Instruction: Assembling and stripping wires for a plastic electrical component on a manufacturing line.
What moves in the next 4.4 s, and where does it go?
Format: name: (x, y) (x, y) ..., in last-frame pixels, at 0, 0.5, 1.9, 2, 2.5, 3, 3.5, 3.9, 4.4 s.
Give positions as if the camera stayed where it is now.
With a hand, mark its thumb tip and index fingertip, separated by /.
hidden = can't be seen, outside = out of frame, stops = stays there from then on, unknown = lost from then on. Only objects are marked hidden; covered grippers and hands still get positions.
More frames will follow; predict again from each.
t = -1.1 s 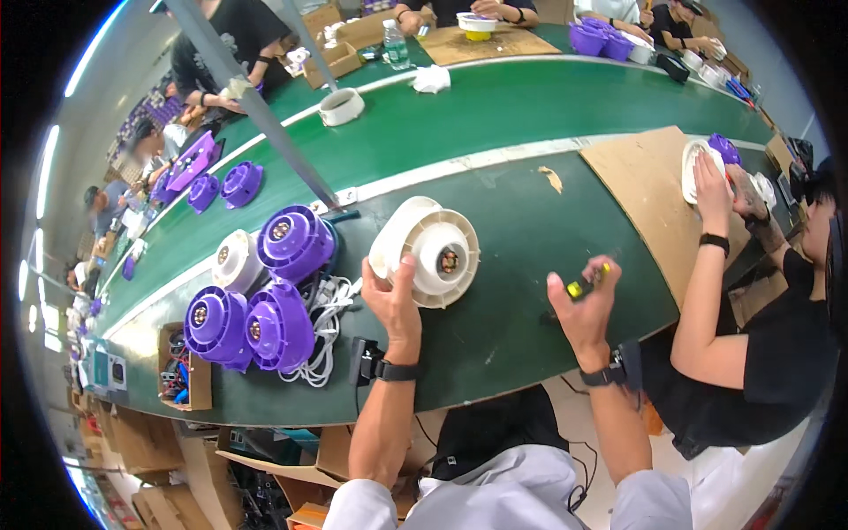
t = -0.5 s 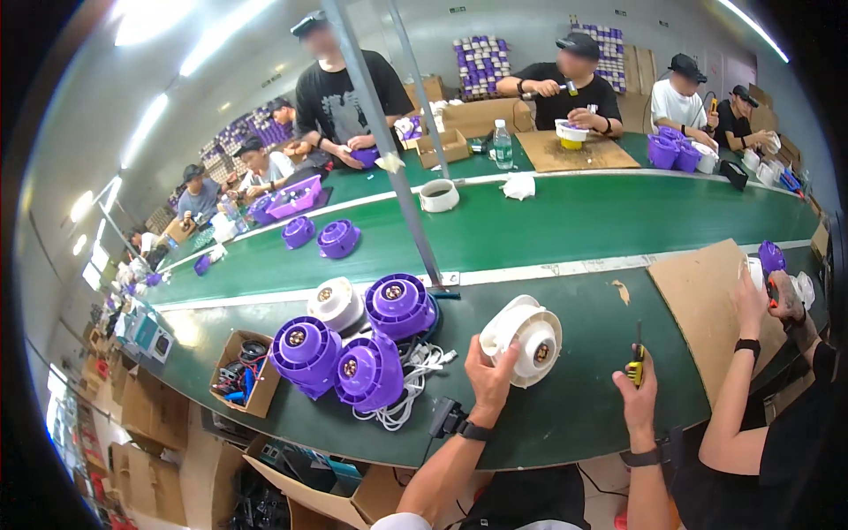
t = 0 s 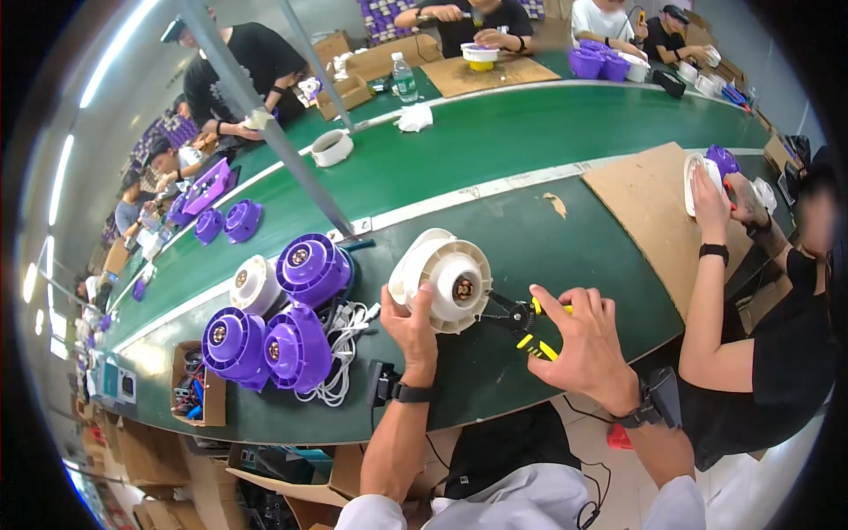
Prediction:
white round plastic motor housing: (441, 281) (442, 285) (449, 287) (451, 286) (444, 284) (444, 285) (452, 286) (453, 289) (459, 287)
yellow and black wire stripper: (525, 319) (511, 310) (513, 309) (516, 311) (526, 332) (509, 329) (517, 310) (516, 305) (521, 302)
left hand: (422, 284)/(413, 278) (427, 292)/(413, 283) (450, 295)/(427, 290) (450, 294)/(425, 288) (429, 291)/(411, 280) (416, 291)/(407, 276) (432, 293)/(419, 279) (438, 300)/(427, 276) (450, 299)/(438, 268)
right hand: (537, 358)/(540, 290) (525, 346)/(530, 280) (542, 335)/(540, 286) (544, 339)/(544, 293) (541, 365)/(539, 315) (524, 365)/(526, 310) (536, 344)/(535, 281) (542, 333)/(536, 275) (551, 327)/(542, 278)

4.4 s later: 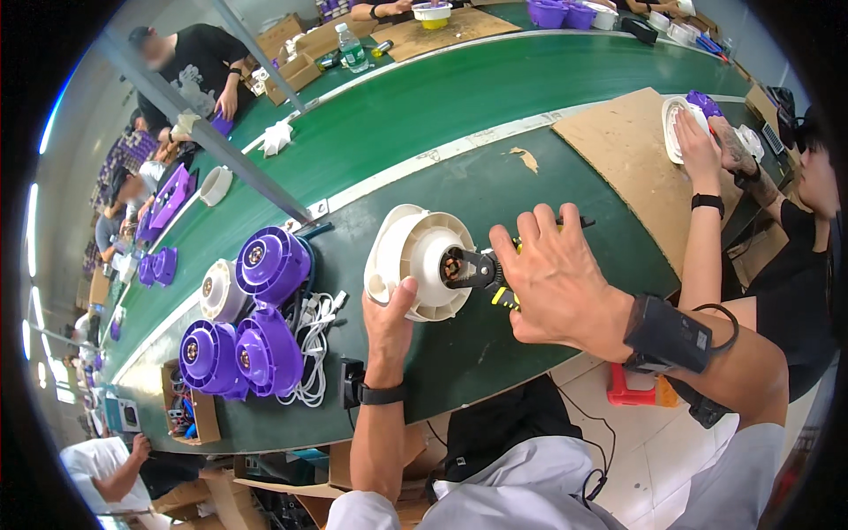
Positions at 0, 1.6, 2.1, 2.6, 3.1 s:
white round plastic motor housing: (420, 262) (391, 262) (410, 267) (413, 265) (417, 258)
yellow and black wire stripper: (490, 272) (503, 287) (507, 291) (516, 292) (505, 301)
left hand: (409, 278)/(396, 243) (387, 271)/(375, 260) (383, 279)/(380, 254) (382, 282)/(383, 250) (406, 294)/(389, 250)
right hand: (528, 297)/(512, 242) (543, 308)/(533, 269) (530, 324)/(528, 268) (526, 332)/(526, 284) (508, 337)/(512, 294)

